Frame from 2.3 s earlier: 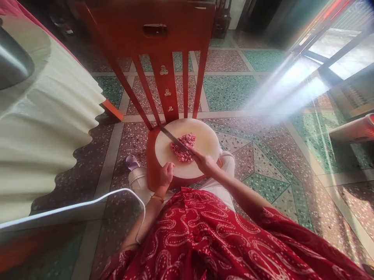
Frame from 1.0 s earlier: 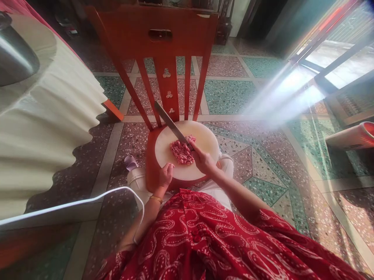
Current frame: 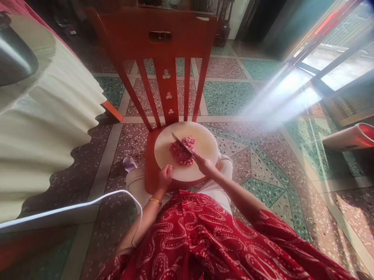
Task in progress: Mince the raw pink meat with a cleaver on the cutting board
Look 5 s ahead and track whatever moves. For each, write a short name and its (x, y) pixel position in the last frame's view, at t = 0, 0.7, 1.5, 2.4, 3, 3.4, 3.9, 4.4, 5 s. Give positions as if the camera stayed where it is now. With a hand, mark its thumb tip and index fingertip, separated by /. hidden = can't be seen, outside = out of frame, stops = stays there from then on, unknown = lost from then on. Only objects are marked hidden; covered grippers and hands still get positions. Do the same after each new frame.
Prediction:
steel cleaver with dark handle: (183, 146) (183, 146) (185, 141) (194, 135) (186, 136) (188, 122) (189, 143) (189, 149) (189, 154)
right hand: (196, 157)/(192, 148) (196, 156)/(193, 148) (198, 154)/(195, 146) (204, 149)/(201, 142) (200, 152)/(196, 144) (203, 149)/(201, 141) (202, 154)/(199, 149) unknown

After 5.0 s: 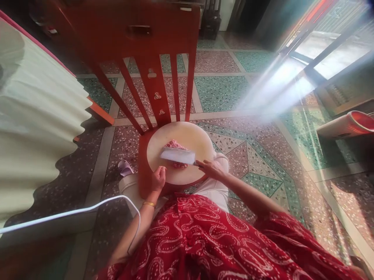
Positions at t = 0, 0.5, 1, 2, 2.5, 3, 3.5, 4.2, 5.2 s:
steel cleaver with dark handle: (182, 158) (176, 149) (175, 151) (172, 127) (175, 154) (175, 160) (183, 147) (176, 154) (171, 130)
left hand: (163, 168)/(166, 171) (163, 169)/(166, 172) (163, 169)/(166, 173) (163, 169)/(166, 171) (164, 169)/(167, 173) (147, 153)/(149, 153) (167, 151)/(169, 150) (160, 166)/(162, 163) (161, 168)/(162, 166)
right hand: (200, 168)/(196, 160) (190, 163)/(187, 153) (189, 166)/(185, 157) (194, 164)/(190, 152) (190, 171)/(185, 161) (192, 177)/(186, 169) (198, 170)/(195, 160) (189, 170)/(184, 160) (191, 164)/(187, 151)

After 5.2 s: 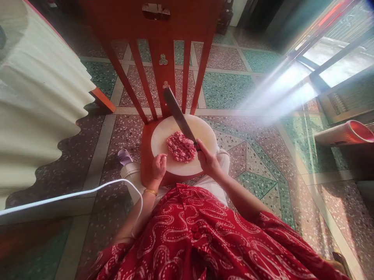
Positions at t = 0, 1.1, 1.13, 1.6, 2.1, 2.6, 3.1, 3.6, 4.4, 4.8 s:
steel cleaver with dark handle: (181, 119) (174, 132) (171, 126) (174, 138) (189, 171) (188, 148) (188, 119) (172, 119) (166, 132) (162, 134)
left hand: (164, 158)/(166, 156) (164, 158)/(165, 157) (164, 158)/(165, 157) (161, 159)/(162, 158) (156, 166)/(158, 164) (160, 165)/(161, 163) (167, 158)/(169, 157) (167, 158)/(169, 158) (161, 158)/(164, 158) (158, 159)/(161, 159)
right hand: (198, 154)/(195, 142) (194, 157)/(189, 146) (194, 157)/(189, 146) (194, 163)/(189, 152) (212, 177)/(206, 169) (202, 153)/(199, 150) (206, 145)/(202, 138) (191, 151)/(187, 138) (187, 159)/(182, 147) (185, 160)/(180, 149)

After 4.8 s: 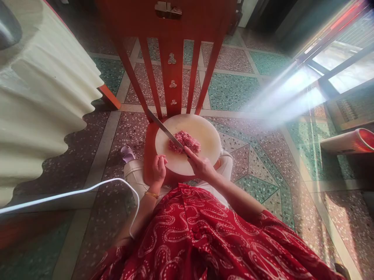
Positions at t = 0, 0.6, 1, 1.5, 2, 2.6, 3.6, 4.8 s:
steel cleaver with dark handle: (168, 133) (177, 146) (178, 149) (186, 131) (193, 125) (188, 140) (203, 151) (184, 101)
left hand: (162, 158)/(165, 158) (163, 158)/(166, 158) (165, 155)/(168, 156) (170, 155)/(173, 156) stops
right hand: (189, 161)/(185, 149) (191, 161)/(187, 151) (192, 162)/(188, 152) (200, 155)/(197, 144) (206, 160)/(204, 147) (200, 154)/(196, 144) (208, 169)/(208, 163) (199, 146)/(196, 133)

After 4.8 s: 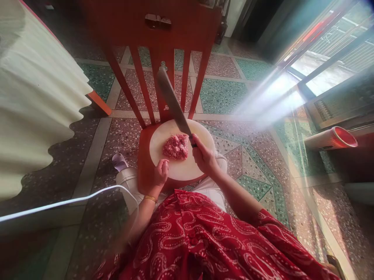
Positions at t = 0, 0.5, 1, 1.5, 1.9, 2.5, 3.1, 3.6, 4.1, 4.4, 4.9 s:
steel cleaver with dark handle: (176, 107) (178, 129) (183, 146) (178, 130) (172, 130) (182, 147) (172, 125) (176, 135) (177, 153) (174, 142) (177, 151)
right hand: (193, 151)/(190, 138) (193, 157)/(189, 147) (195, 159)/(190, 151) (195, 157)/(190, 147) (192, 160)/(188, 149) (193, 162)/(189, 153) (193, 159)/(189, 148) (192, 160)/(189, 150) (188, 163)/(185, 156) (190, 161)/(186, 152) (190, 163)/(186, 155)

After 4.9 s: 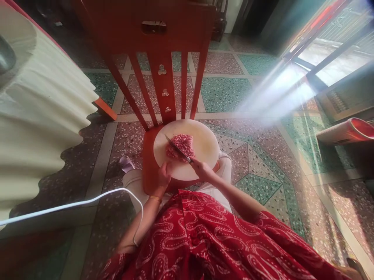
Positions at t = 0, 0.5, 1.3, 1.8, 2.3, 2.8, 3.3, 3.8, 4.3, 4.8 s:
steel cleaver with dark handle: (179, 150) (177, 131) (190, 124) (189, 121) (208, 124) (190, 132) (191, 147) (182, 134) (172, 120) (178, 125)
right hand: (191, 162)/(187, 154) (194, 157)/(191, 148) (201, 150)/(199, 142) (202, 147)/(199, 142) (220, 143)/(216, 144) (202, 141)/(199, 141) (211, 163)/(206, 155) (198, 153)/(193, 143) stops

